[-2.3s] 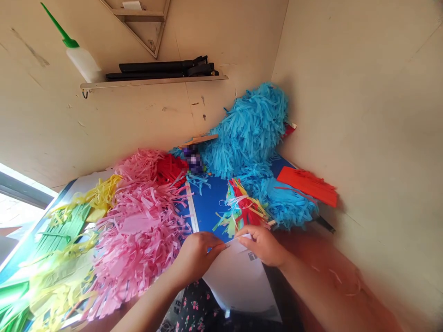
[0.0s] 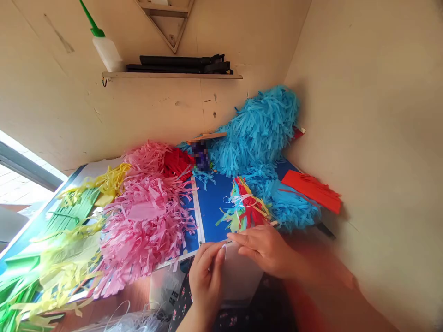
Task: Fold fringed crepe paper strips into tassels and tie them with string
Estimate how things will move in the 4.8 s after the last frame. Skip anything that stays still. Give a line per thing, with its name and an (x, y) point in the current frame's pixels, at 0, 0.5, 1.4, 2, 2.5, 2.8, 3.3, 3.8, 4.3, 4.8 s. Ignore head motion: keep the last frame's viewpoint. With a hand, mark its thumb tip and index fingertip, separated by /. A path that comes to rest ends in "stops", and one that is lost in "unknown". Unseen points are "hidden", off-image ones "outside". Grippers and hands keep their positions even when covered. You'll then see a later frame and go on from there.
white printed packaging sleeve: (239, 277) (240, 283) (234, 269) (225, 257) (230, 274) (231, 276) (235, 280) (238, 271) stops
left hand: (221, 253)/(227, 248) (219, 252)/(224, 254) (211, 246)/(210, 245) (195, 244)/(194, 241) (227, 253)/(233, 252) (231, 250)/(236, 253) (226, 255)/(232, 257) (217, 247)/(213, 256) (218, 244)/(219, 251) (220, 247)/(217, 260)
right hand: (239, 249)/(226, 240) (231, 243)/(227, 248) (247, 233)/(257, 245) (244, 240)/(242, 254) (233, 259)/(232, 270) (231, 256)/(229, 266) (237, 254)/(240, 275) (246, 231)/(254, 247) (243, 237)/(252, 251) (241, 238)/(250, 252)

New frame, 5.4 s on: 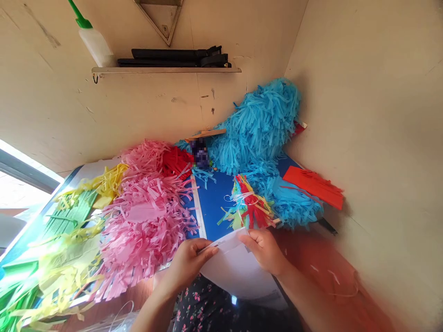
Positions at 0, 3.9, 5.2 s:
tan cardboard sheet: (208, 134) (220, 202) (218, 246)
right hand: (239, 233)/(253, 248) (242, 182)/(240, 177) (253, 223)/(246, 225)

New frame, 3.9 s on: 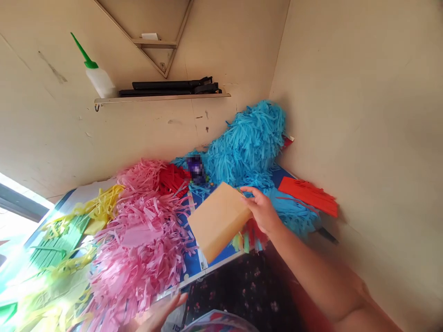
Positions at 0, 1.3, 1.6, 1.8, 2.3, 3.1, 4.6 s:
white printed packaging sleeve: hidden hidden hidden (233, 316) (239, 303) (248, 304) (233, 288)
tan cardboard sheet: (219, 219) (221, 265) (234, 276) (241, 279) (239, 266) (238, 280) (231, 252)
right hand: (239, 199)/(237, 193) (252, 240)/(245, 243) (251, 249)/(265, 265) (253, 260)/(256, 261) (246, 247)/(241, 236) (227, 267)/(229, 270) (231, 263)/(222, 228)

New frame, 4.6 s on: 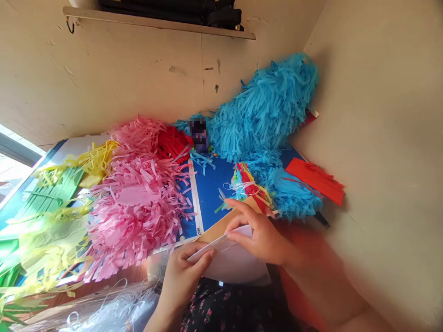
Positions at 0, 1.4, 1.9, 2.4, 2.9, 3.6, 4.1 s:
white printed packaging sleeve: (228, 258) (235, 256) (228, 249) (223, 239) (224, 242) (231, 247) (230, 261)
tan cardboard sheet: (228, 224) (230, 227) (247, 212) (240, 200) (243, 201) (250, 204) (252, 209)
left hand: (213, 248)/(215, 253) (217, 245)/(215, 247) (209, 240)/(206, 234) (208, 241)/(202, 234) (213, 244)/(213, 239) (220, 254)/(221, 245) (207, 251)/(206, 241)
right hand: (228, 235)/(223, 200) (244, 235)/(242, 199) (266, 234)/(282, 205) (228, 238)/(231, 243) (231, 234)/(234, 241) (235, 239)/(245, 239) (279, 241)/(285, 238)

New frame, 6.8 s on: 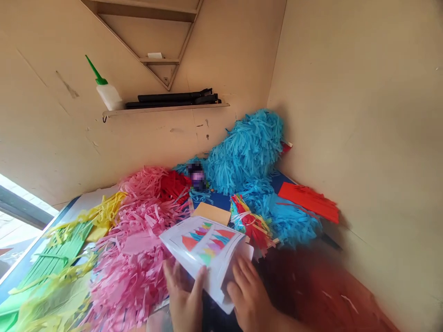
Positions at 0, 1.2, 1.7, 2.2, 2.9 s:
white printed packaging sleeve: (204, 249) (201, 245) (203, 232) (206, 229) (208, 233)
multicolored tassel bundle with string: (251, 224) (248, 222) (261, 271) (275, 268) (280, 284)
left hand: (197, 269)/(167, 258) (212, 273)/(215, 256) (216, 252)/(219, 238) (216, 251)/(219, 237) (219, 254)/(223, 241)
right hand: (234, 287)/(228, 289) (250, 210)/(243, 194) (245, 278)/(233, 265) (231, 269)/(223, 253) (248, 252)/(246, 231)

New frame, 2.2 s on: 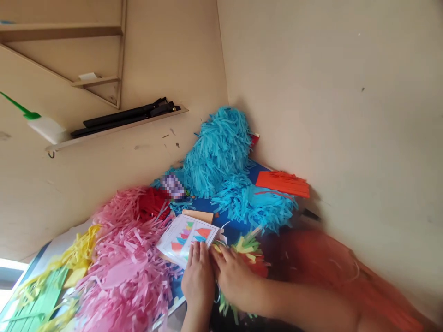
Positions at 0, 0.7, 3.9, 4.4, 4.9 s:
white printed packaging sleeve: (188, 240) (191, 243) (225, 265) (218, 273) (213, 287)
multicolored tassel bundle with string: (244, 263) (239, 279) hidden hidden hidden
right hand: (217, 271)/(208, 259) (229, 251)/(225, 231) (242, 230)/(234, 219) (211, 289)/(210, 265) (220, 290)/(216, 273)

